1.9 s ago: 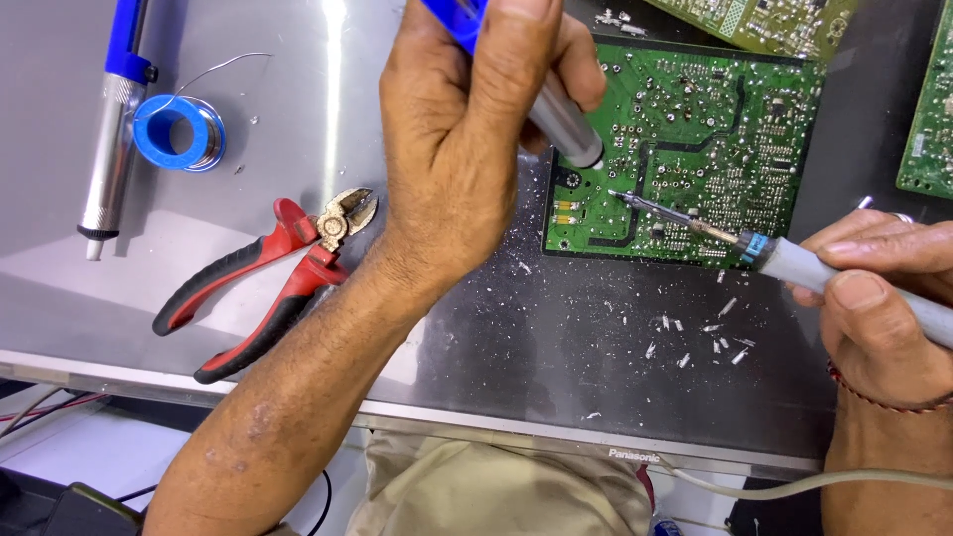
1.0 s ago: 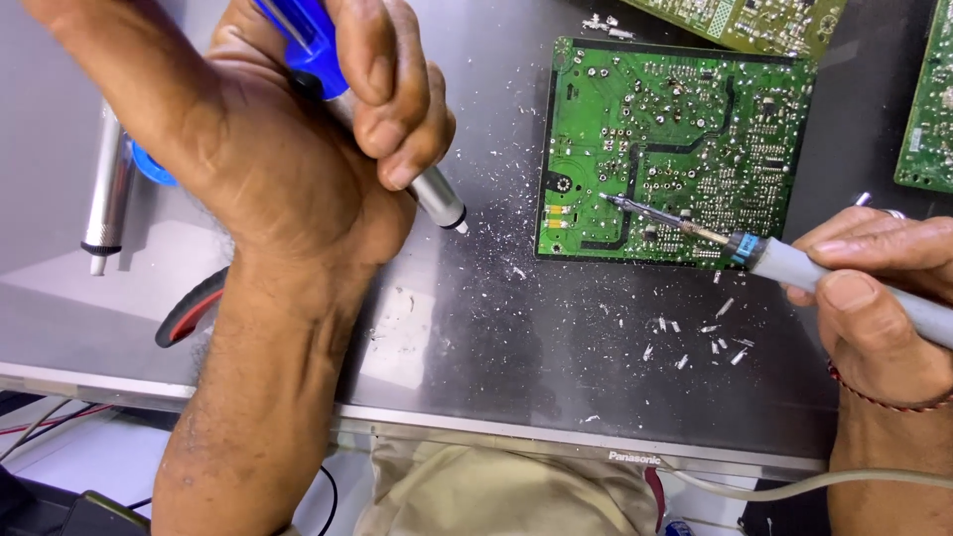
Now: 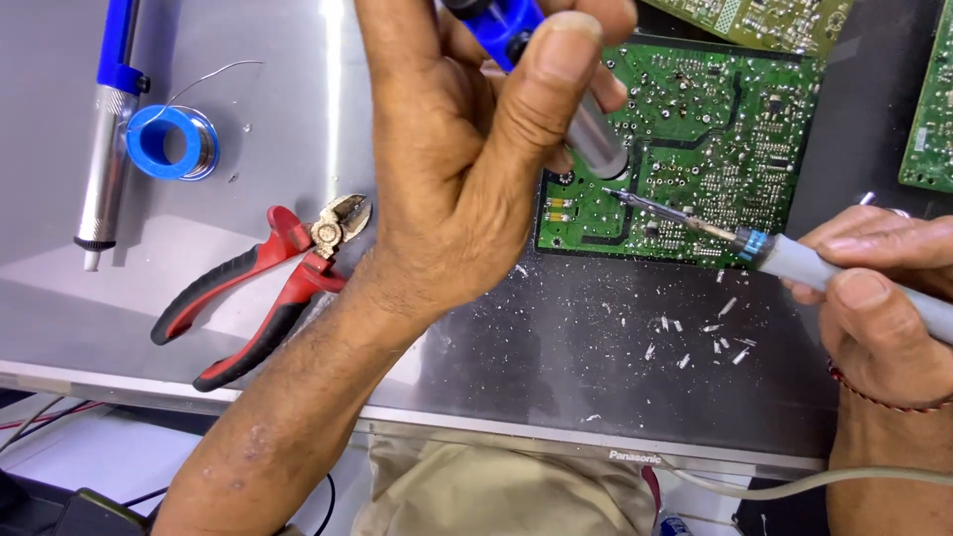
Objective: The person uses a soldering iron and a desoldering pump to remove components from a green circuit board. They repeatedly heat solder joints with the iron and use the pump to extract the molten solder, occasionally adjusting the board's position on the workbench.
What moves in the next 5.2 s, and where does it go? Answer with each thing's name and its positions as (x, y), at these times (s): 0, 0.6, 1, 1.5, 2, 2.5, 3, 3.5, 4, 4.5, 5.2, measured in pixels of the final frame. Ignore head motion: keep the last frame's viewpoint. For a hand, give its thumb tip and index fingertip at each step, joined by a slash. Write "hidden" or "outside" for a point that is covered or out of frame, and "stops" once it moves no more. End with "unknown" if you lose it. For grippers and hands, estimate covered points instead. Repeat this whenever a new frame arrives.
blue and silver desoldering pump: (545, 71) (554, 90) (531, 78) (502, 61) (513, 76) (518, 84) (344, 113) (396, 76) (529, 93) (557, 99) (401, 22)
grey-handled soldering iron: (786, 258) (782, 259) (795, 264) (785, 269) (778, 268) (777, 268) (777, 266) (779, 266) (779, 268) (781, 268) (801, 273)
left hand: (572, 36)/outside (612, 75)/outside (519, 20)/outside outside (527, 13)/outside (536, 19)/outside (57, 4)/(369, 64) outside/(382, 13) (583, 56)/(541, 14) (626, 85)/(579, 16) outside
right hand: (851, 280)/(840, 251) (846, 280)/(840, 252) (860, 289)/(849, 256) (853, 287)/(842, 261) (842, 289)/(836, 263) (838, 291)/(837, 263) (840, 287)/(836, 261) (842, 286)/(834, 261) (841, 289)/(835, 262) (843, 294)/(836, 262) (873, 299)/(858, 270)

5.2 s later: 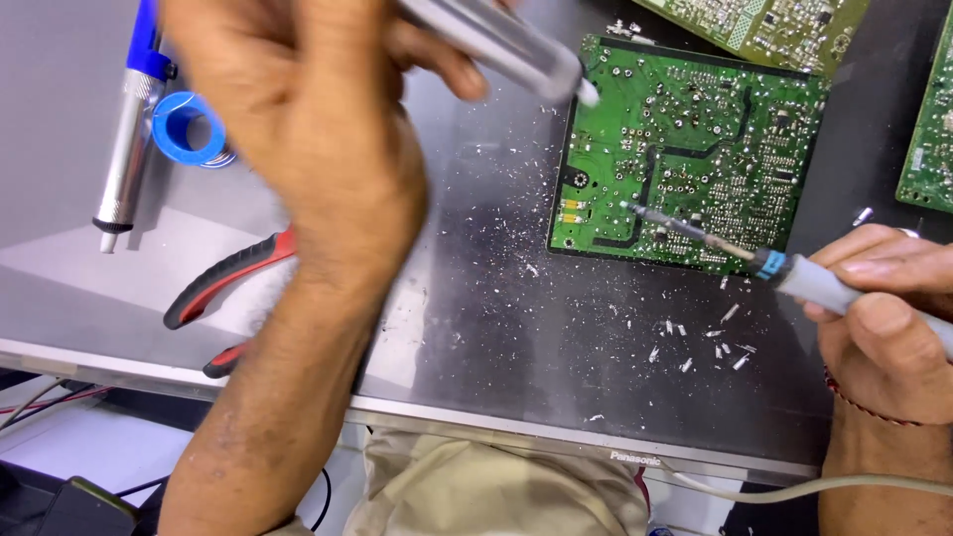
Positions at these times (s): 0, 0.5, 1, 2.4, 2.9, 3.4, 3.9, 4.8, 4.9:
blue and silver desoldering pump: (447, 12) (565, 103) (542, 79) (409, 70) (552, 74) (567, 99) (583, 110) (514, 77) (514, 76)
grey-handled soldering iron: (804, 278) (788, 280) (786, 278) (789, 278) (786, 279) (788, 278) (787, 278) (778, 289) (778, 288)
left hand: outside (629, 64)/(587, 23) (584, 29)/(542, 24) outside/(393, 15) (580, 13)/outside (633, 59)/(591, 24) (646, 79)/(608, 43) (534, 2)/(514, 5) (536, 5)/(514, 6)
right hand: (873, 305)/(859, 276) (850, 297)/(840, 270) (845, 298)/(838, 269) (846, 294)/(836, 267) (845, 298)/(837, 271) (848, 299)/(841, 269) (847, 299)/(838, 269) (838, 305)/(824, 277) (839, 307)/(826, 275)

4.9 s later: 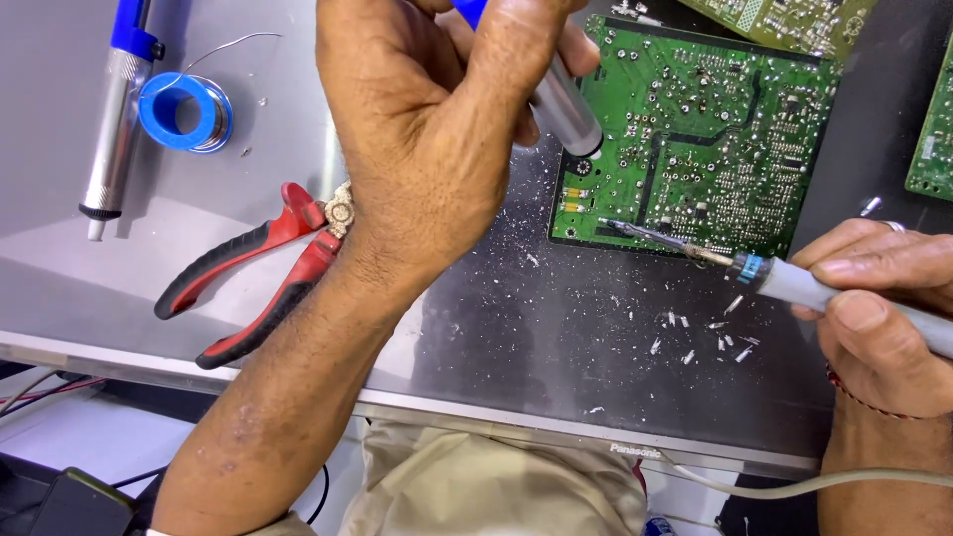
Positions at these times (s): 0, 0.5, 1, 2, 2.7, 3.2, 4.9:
blue and silver desoldering pump: (518, 54) (521, 63) (433, 34) (537, 44) (579, 101) (521, 45) (464, 49)
grey-handled soldering iron: (785, 281) (782, 280) (780, 278) (779, 277) (786, 278) (804, 282) (786, 282)
left hand: outside outside/(570, 22) outside outside (637, 72)/(619, 59) outside/(475, 1) outside
right hand: (847, 301)/(834, 268) (845, 300)/(832, 267) (840, 293)/(833, 269) (838, 297)/(829, 265) (846, 301)/(835, 270) (869, 305)/(850, 274) (849, 307)/(838, 271)

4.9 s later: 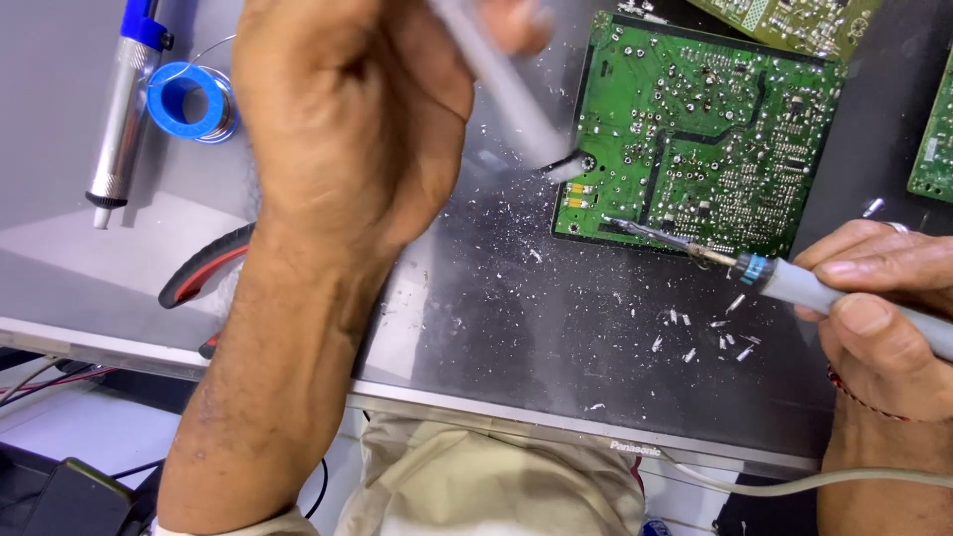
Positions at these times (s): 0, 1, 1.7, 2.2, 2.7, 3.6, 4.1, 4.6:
blue and silver desoldering pump: (474, 42) (519, 51) (585, 91) (588, 94) (556, 69) (572, 76) (569, 80) (539, 60)
left hand: outside outside/(541, 4) (651, 62)/(631, 18) (651, 65)/(625, 30) (565, 5)/outside (620, 24)/(590, 6) (617, 21)/(584, 0) outside/(557, 19)

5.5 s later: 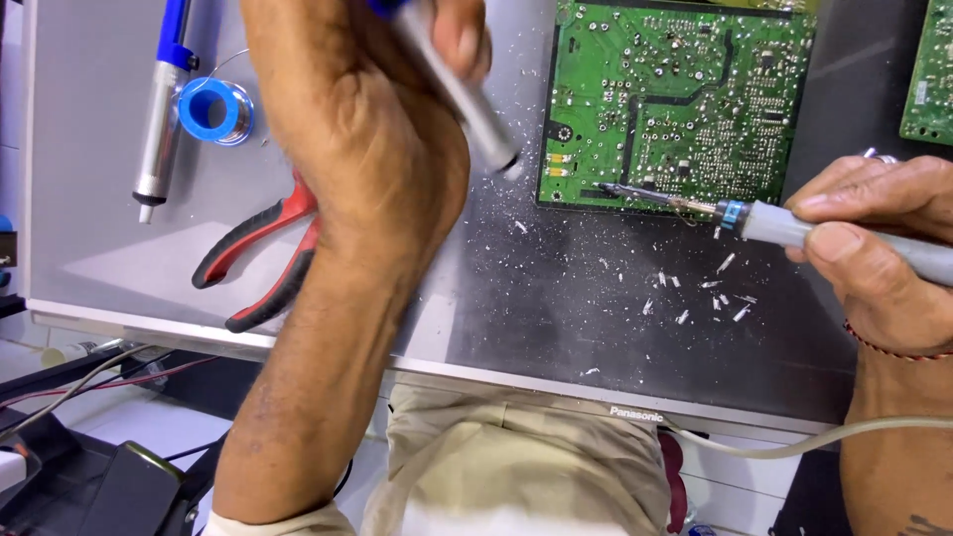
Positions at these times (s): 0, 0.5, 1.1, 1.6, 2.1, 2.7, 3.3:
blue and silver desoldering pump: (423, 39) (502, 50) (520, 63) (530, 69) (479, 40) (480, 48) (473, 49)
grey-handled soldering iron: (767, 223) (773, 229) (775, 231) (778, 232) (790, 231) (771, 233) (776, 228)
left hand: outside outside (567, 32)/outside (585, 38)/(540, 8) outside outside outside
right hand: (822, 232)/(825, 206) (837, 241)/(818, 216) (837, 244)/(815, 216) (841, 245)/(820, 219) (850, 243)/(829, 218) (832, 245)/(815, 218) (835, 243)/(818, 217)

